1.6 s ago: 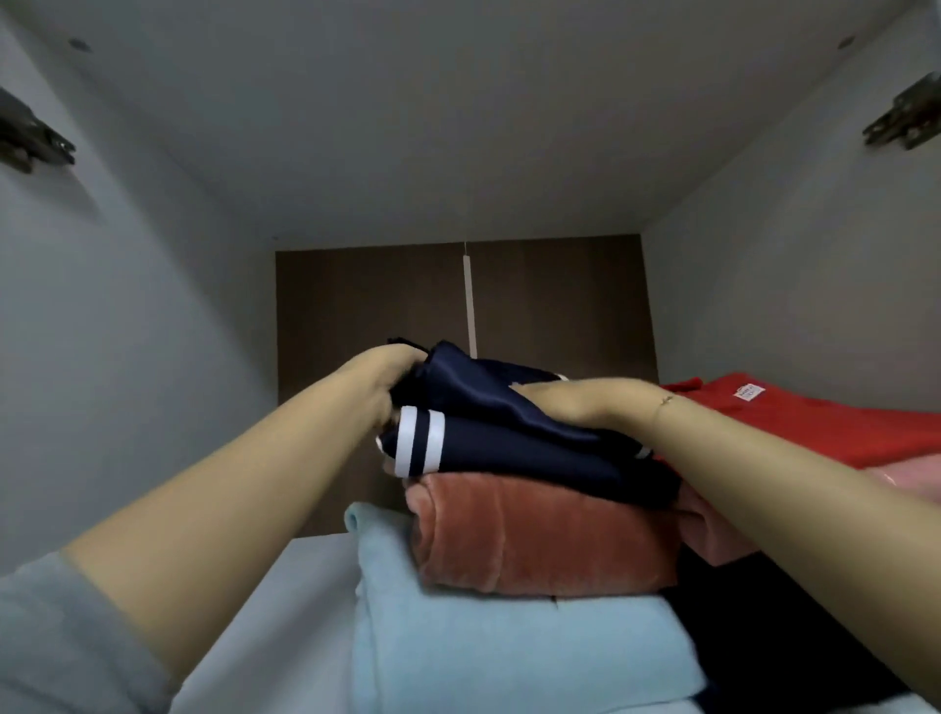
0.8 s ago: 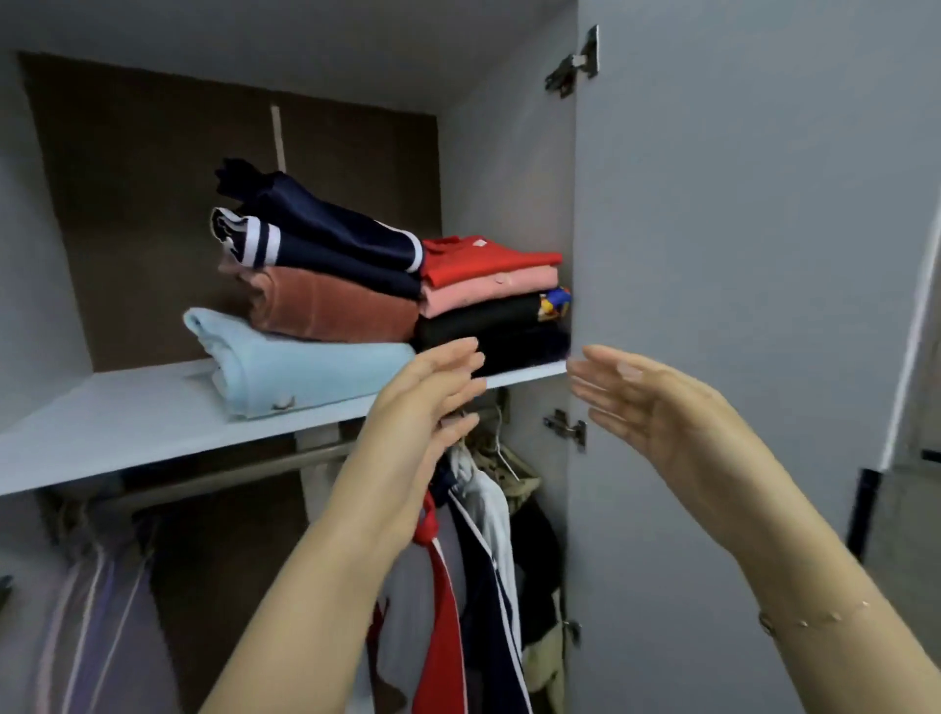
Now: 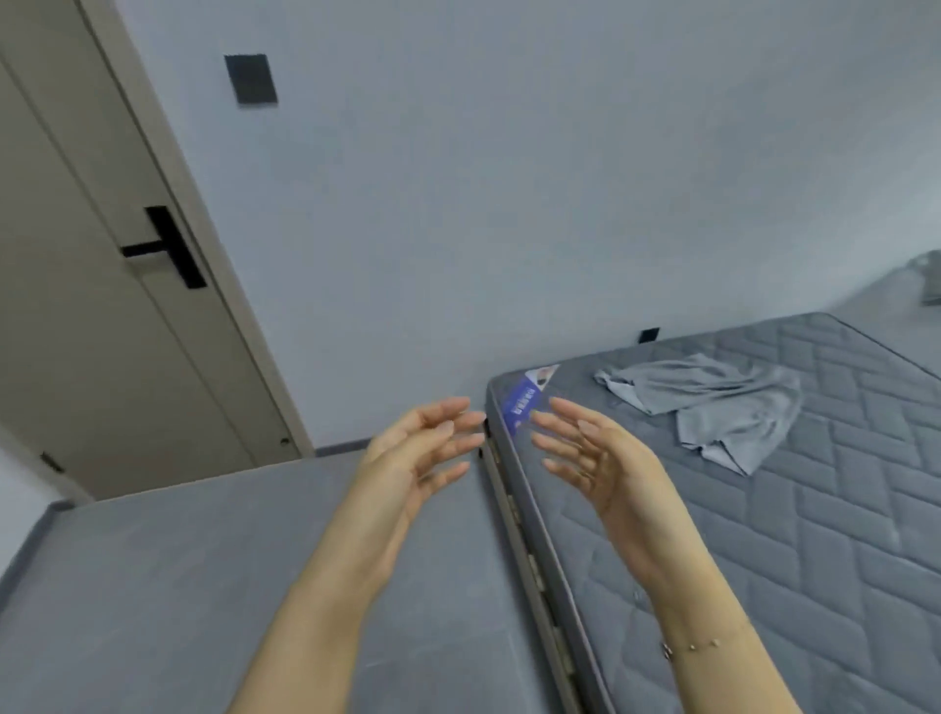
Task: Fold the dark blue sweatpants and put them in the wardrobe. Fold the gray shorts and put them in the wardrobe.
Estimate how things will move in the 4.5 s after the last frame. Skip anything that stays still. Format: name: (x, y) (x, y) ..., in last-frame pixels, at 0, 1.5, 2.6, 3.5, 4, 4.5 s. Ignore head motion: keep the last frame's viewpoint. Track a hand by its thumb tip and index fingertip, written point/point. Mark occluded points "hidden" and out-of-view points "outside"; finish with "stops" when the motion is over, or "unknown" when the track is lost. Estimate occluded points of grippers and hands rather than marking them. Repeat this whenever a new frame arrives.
gray shorts: (713, 400) (713, 400) (707, 387) (671, 251) (684, 272) (730, 393)
left hand: (440, 430)/(459, 409) (695, 338)/(694, 332) (692, 380)/(685, 360) (681, 233)/(699, 215) (717, 208)/(702, 206) (760, 302)/(764, 300)
right hand: (564, 427)/(538, 405) (740, 346)/(738, 340) (743, 353)/(753, 357) (699, 201)/(729, 198) (730, 268)/(741, 260) (903, 434)/outside

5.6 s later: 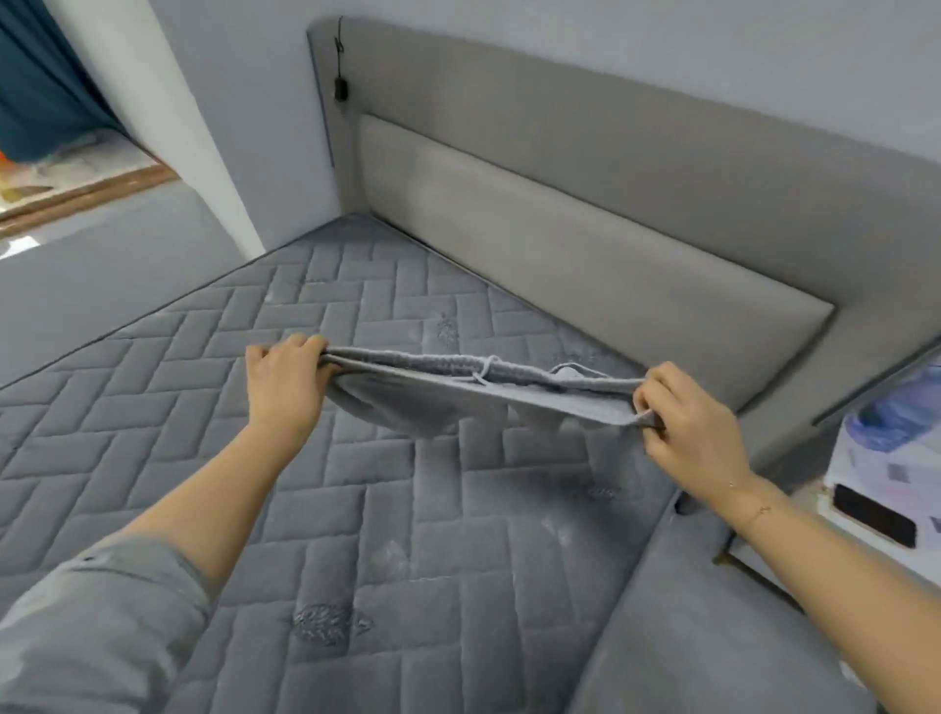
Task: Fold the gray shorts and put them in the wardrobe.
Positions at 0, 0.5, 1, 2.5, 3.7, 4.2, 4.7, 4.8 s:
gray shorts: (478, 395) (426, 586) (415, 586) (423, 578) (499, 606) (495, 598) (494, 599) (496, 586)
left hand: (320, 359)/(313, 362) (268, 675)/(277, 656) (271, 681)/(271, 665) (295, 641)/(279, 647) outside outside (475, 610)/(454, 598) (480, 541)/(456, 533)
right hand: (655, 410)/(651, 413) outside outside (423, 451)/(417, 456) (611, 552)/(612, 542) (581, 512)/(568, 501) (586, 551)/(595, 559) (575, 555)/(584, 565)

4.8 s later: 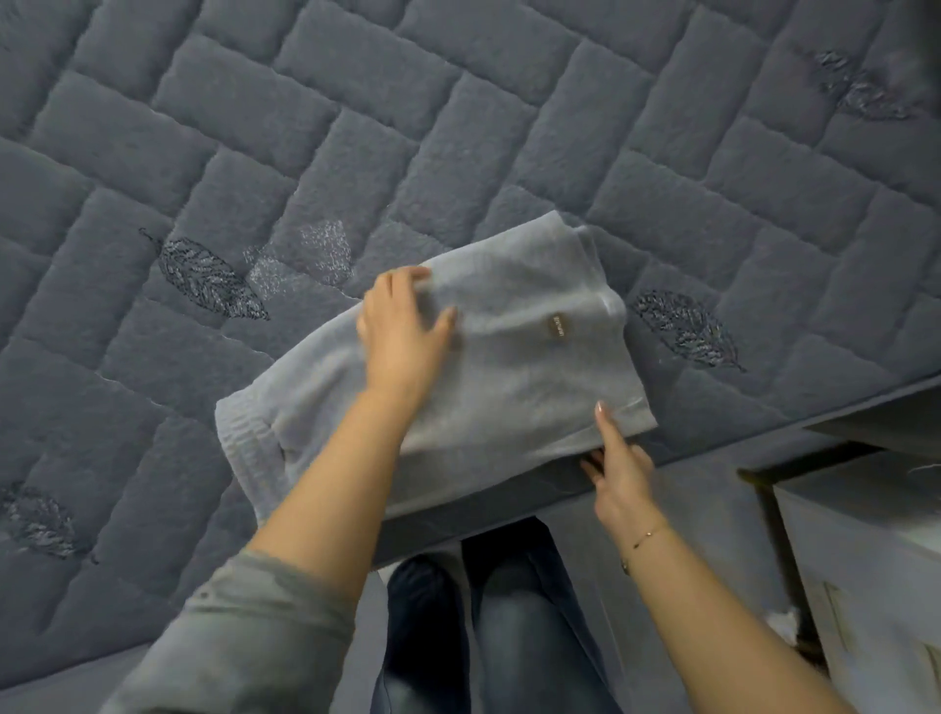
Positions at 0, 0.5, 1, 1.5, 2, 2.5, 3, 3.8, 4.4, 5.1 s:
gray shorts: (448, 375) (493, 393) (507, 405) (383, 441) (358, 428) (258, 480) (336, 442) hidden hidden hidden
left hand: (456, 304)/(427, 270) (541, 331)/(548, 287) (584, 340)/(576, 289) (371, 347)/(380, 346) (217, 454)/(266, 383) (163, 454)/(181, 425) (270, 391)/(273, 403) unknown
right hand: (592, 407)/(595, 422) (612, 419)/(604, 412) (616, 407)/(602, 399) (426, 511)/(445, 472) (285, 545)/(310, 473) (306, 503)/(319, 473) (382, 431)/(424, 427) unknown

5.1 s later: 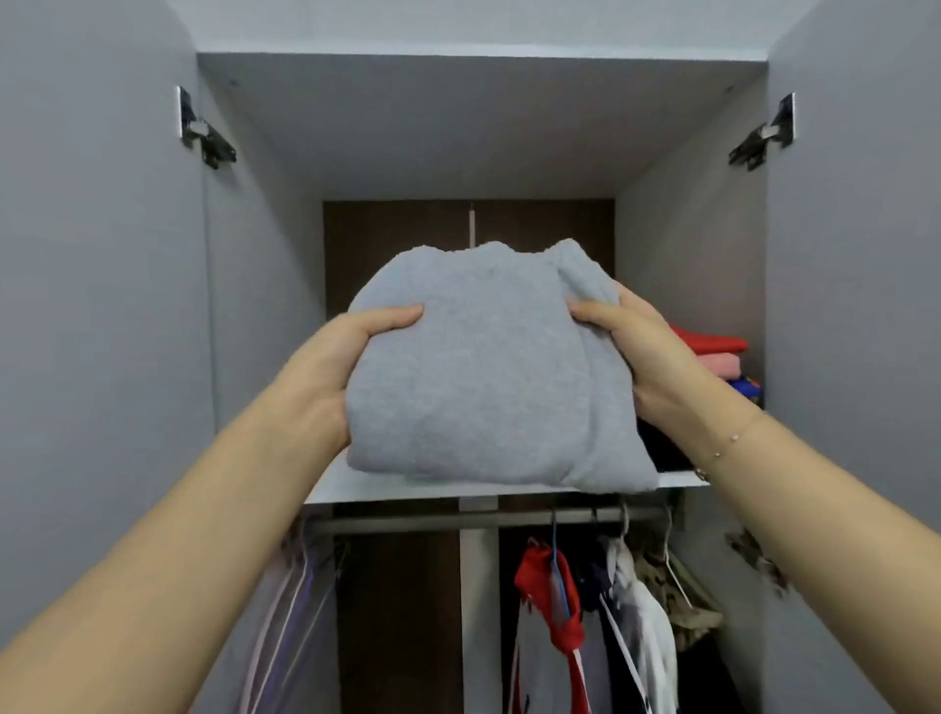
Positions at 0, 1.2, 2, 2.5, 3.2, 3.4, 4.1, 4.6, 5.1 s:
gray shorts: (493, 368) (466, 280) (490, 281) (490, 281) (490, 281) (490, 281) (490, 281) (490, 281) hidden
white wardrobe door with black handle: (860, 368) (860, 368) (860, 368) outside (861, 551) (791, 545) (791, 545) (760, 480) (681, 446)
plain white wardrobe door: (96, 353) (96, 353) (96, 353) (96, 353) (96, 353) (96, 353) (181, 598) (371, 488) (354, 455)
left hand: (432, 330)/(427, 328) (440, 270)/(439, 260) (782, 475)/(813, 441) outside outside outside outside (503, 633)/(484, 521) (504, 555)/(490, 476)
right hand: (558, 310)/(559, 280) (497, 282)/(492, 276) outside outside (551, 571)/(588, 464) outside/(259, 635) (494, 574)/(467, 520) (557, 575)/(566, 466) (524, 534)/(537, 447)

